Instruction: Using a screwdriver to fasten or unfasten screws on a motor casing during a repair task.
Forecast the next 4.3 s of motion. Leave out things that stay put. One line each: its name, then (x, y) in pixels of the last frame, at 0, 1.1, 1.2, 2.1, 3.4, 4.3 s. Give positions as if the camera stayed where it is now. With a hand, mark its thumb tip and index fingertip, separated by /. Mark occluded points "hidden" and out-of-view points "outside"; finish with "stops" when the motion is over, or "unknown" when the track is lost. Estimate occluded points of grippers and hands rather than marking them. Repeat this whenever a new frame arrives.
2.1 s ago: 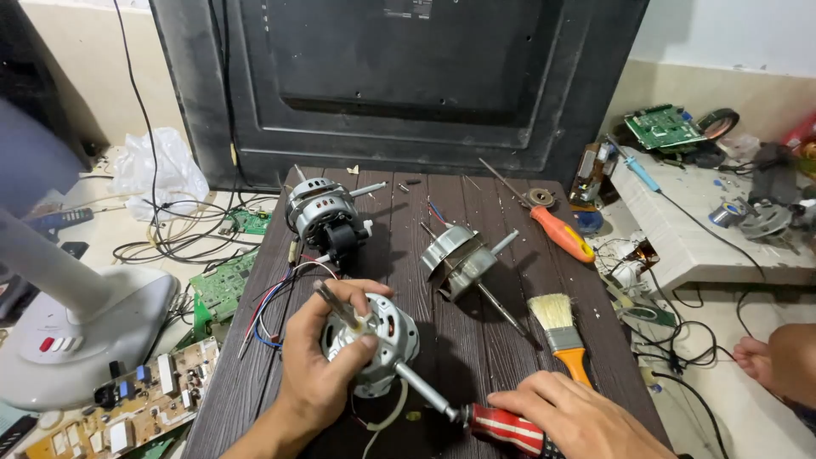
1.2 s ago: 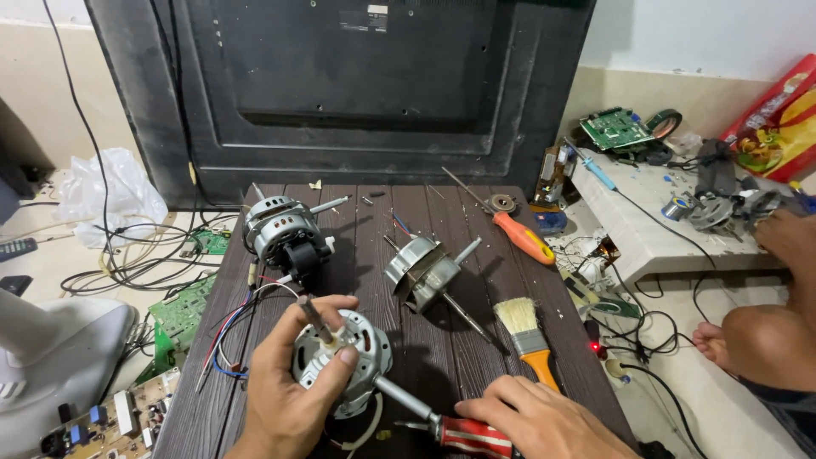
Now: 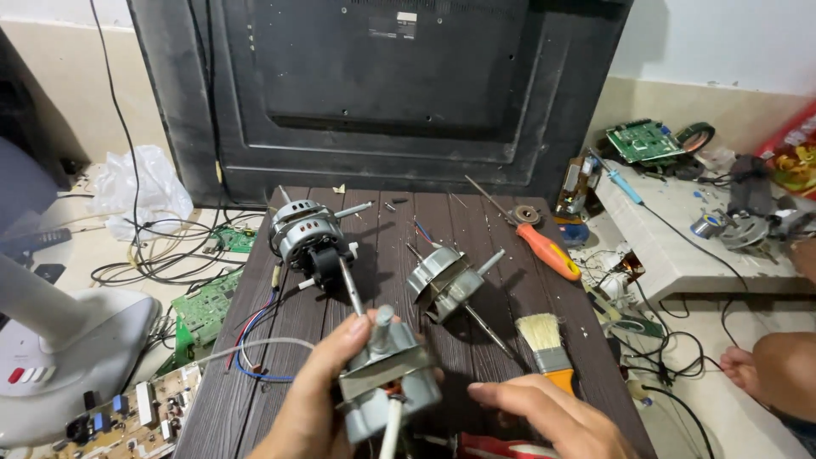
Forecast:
grey fan motor with white cable: (386, 380) (369, 345) (372, 339) (401, 345) (403, 359) (408, 379)
stars-and-stripes screwdriver: (500, 449) (509, 455) (526, 442) (535, 435) (528, 423) (526, 446)
metal screwdriver bit: hidden (435, 441) (452, 410) (439, 385) (432, 384) (438, 410)
left hand: (358, 327)/(400, 325) (313, 313)/(396, 315) (319, 312)/(392, 304) (376, 341)/(387, 303) (387, 362)/(402, 311) (401, 386)/(405, 320)
right hand: (490, 447)/(476, 404) outside/(501, 443) outside/(507, 428) outside/(529, 411) (524, 456)/(508, 401) outside/(511, 429)

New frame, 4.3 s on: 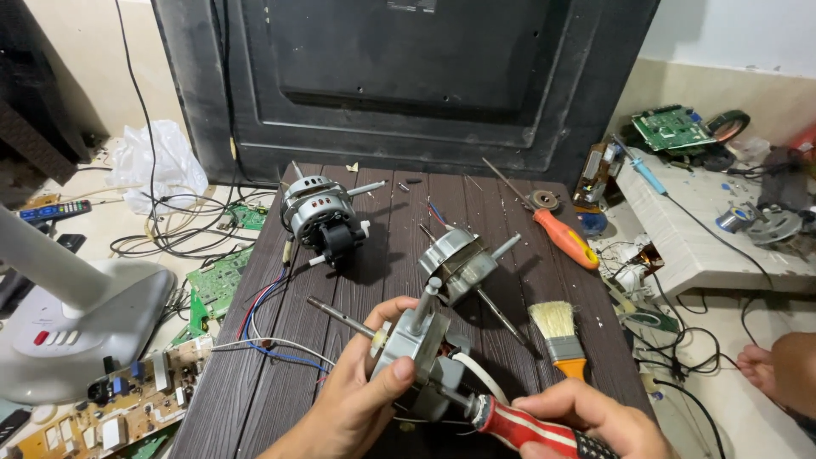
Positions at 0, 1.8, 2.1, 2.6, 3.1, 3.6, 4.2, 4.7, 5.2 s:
grey fan motor with white cable: (422, 362) (475, 178) (451, 168) (456, 180) (459, 181) (440, 187) stops
tarnished silver fan motor: (458, 263) (458, 263) (458, 263) (458, 263) (458, 263) (458, 263) (466, 284) (469, 298) (473, 298)
stars-and-stripes screwdriver: (538, 433) hidden hidden hidden (480, 420) stops
orange-handled paintbrush: (562, 344) (562, 344) (562, 344) (562, 344) (562, 344) (574, 354) (599, 327) (583, 349) (596, 337)
metal screwdriver bit: (450, 394) hidden hidden hidden (409, 397) stops
left hand: (416, 369)/(420, 304) (478, 209)/(473, 152) (475, 176)/(441, 142) (476, 191)/(449, 137) (468, 203)/(451, 153) (514, 283)/(475, 207) (492, 342)/(471, 239) (501, 349)/(478, 255) (496, 344)/(477, 257)
right hand: (533, 457)/(524, 417) (482, 399)/(476, 407) (482, 396)/(481, 402) (487, 408)/(468, 405) (532, 430)/(515, 390) (590, 399)/(585, 363) (609, 391)/(593, 312) (563, 356)/(557, 344) (558, 350)/(548, 333)

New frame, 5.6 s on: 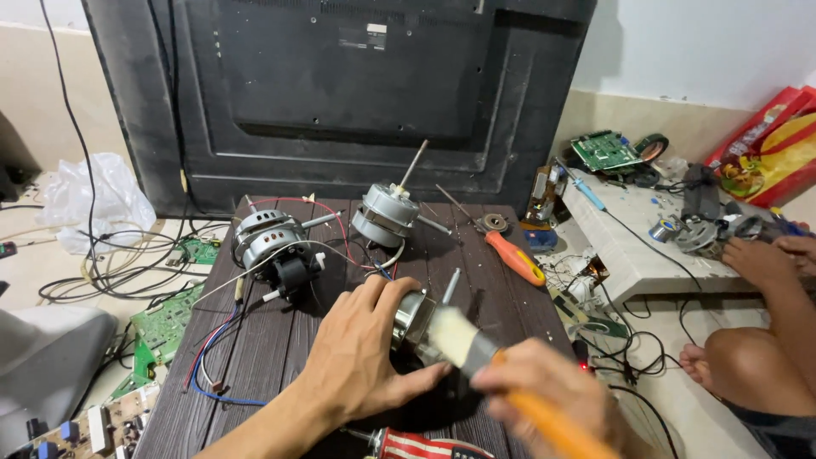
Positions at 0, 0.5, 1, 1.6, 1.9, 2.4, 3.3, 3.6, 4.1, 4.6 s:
tarnished silver fan motor: (417, 324) (420, 332) (416, 336) (433, 350) stops
stars-and-stripes screwdriver: (428, 449) (428, 449) outside (506, 397) (510, 419) (538, 377) (532, 438) outside (551, 456) outside
orange-handled paintbrush: (510, 382) (506, 376) (532, 375) stops
metal screwdriver bit: (357, 433) (357, 433) (352, 440) (437, 329) (373, 299) (448, 322) (445, 406) (446, 441) (471, 428) (476, 451)
left hand: (437, 366)/(415, 287) (444, 369)/(414, 281) (438, 355)/(421, 291) (455, 346)/(482, 337) (330, 250)/(373, 265) (425, 345)/(441, 327) (435, 421)/(414, 411) (428, 450)/(416, 448) (457, 437)/(444, 423) (473, 458)/(433, 442)
right hand: (498, 395)/(487, 376) (532, 384)/(496, 357) outside/(447, 430) (515, 438)/(502, 375) outside/(510, 406) (552, 423)/(536, 361) outside/(514, 406) outside/(491, 432) outside/(517, 410) outside/(500, 440)

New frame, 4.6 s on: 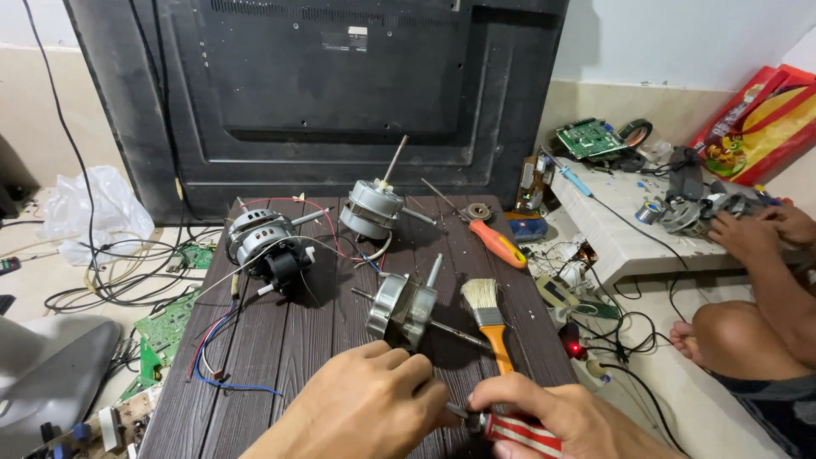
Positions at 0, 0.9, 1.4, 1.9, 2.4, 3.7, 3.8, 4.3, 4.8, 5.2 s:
tarnished silver fan motor: (402, 310) (402, 310) (402, 310) (402, 310) (402, 310) (409, 341) (407, 344) (402, 339) (386, 348) (394, 332)
stars-and-stripes screwdriver: (527, 436) (538, 435) (543, 442) (543, 437) (534, 433) (524, 383) (530, 379) (590, 355) (505, 270) (522, 314)
metal screwdriver bit: (456, 411) (470, 411) (468, 418) (456, 403) (459, 407) (441, 330) (448, 324) (463, 325) (415, 304) (435, 329)
left hand: (454, 417)/(417, 406) (450, 407)/(431, 396) (440, 423)/(422, 416) (419, 390)/(410, 386) (429, 399)/(416, 397) (435, 392)/(423, 294) (427, 388)/(419, 297) (429, 377)/(412, 298) (405, 379)/(409, 304) (404, 375)/(419, 307)
right hand: (507, 449)/(482, 405) (520, 448)/(500, 405) (520, 456)/(502, 414) (523, 452)/(503, 409) (515, 452)/(494, 405) (585, 389)/(474, 329) (608, 408)/(478, 325) (554, 373)/(521, 315) (455, 312)/(453, 263) (464, 343)/(473, 306)

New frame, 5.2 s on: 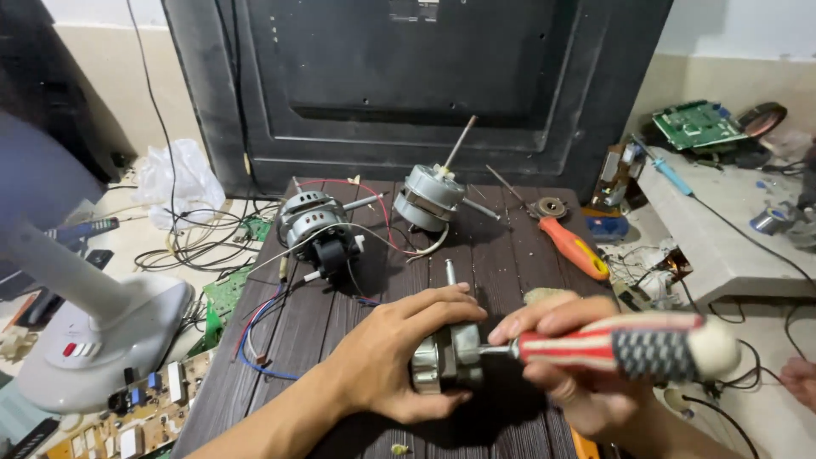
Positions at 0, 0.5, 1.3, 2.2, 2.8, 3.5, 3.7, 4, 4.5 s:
stars-and-stripes screwdriver: (612, 348) (625, 381) (573, 419) (600, 404) (597, 399) (581, 419) (529, 416) stops
metal screwdriver bit: (495, 349) (501, 363) (489, 377) (502, 387) (485, 377) stops
right hand: (530, 372)/(546, 329) (530, 392)/(555, 354) (514, 428)/(544, 399) (518, 408)/(544, 374) (515, 408)/(542, 373) (518, 426)/(546, 394) (513, 435)/(528, 422) stops

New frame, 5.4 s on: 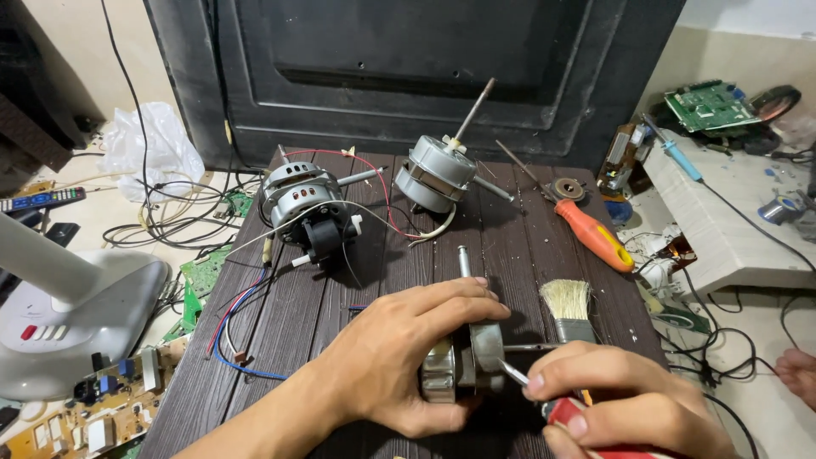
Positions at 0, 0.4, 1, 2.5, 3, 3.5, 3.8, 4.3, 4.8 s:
stars-and-stripes screwdriver: (584, 428) (581, 431) (557, 427) (586, 423) (583, 425) (563, 424) (562, 425) (564, 425) (571, 425)
metal screwdriver bit: (515, 374) (510, 379) (503, 387) (522, 372) (522, 379) (510, 383) (507, 383) (510, 382) (517, 382)
right hand: (541, 439)/(578, 425) (548, 448)/(582, 428) (537, 455)/(569, 437) (553, 435)/(590, 421) (558, 445)/(593, 429) (546, 450)/(577, 438) stops

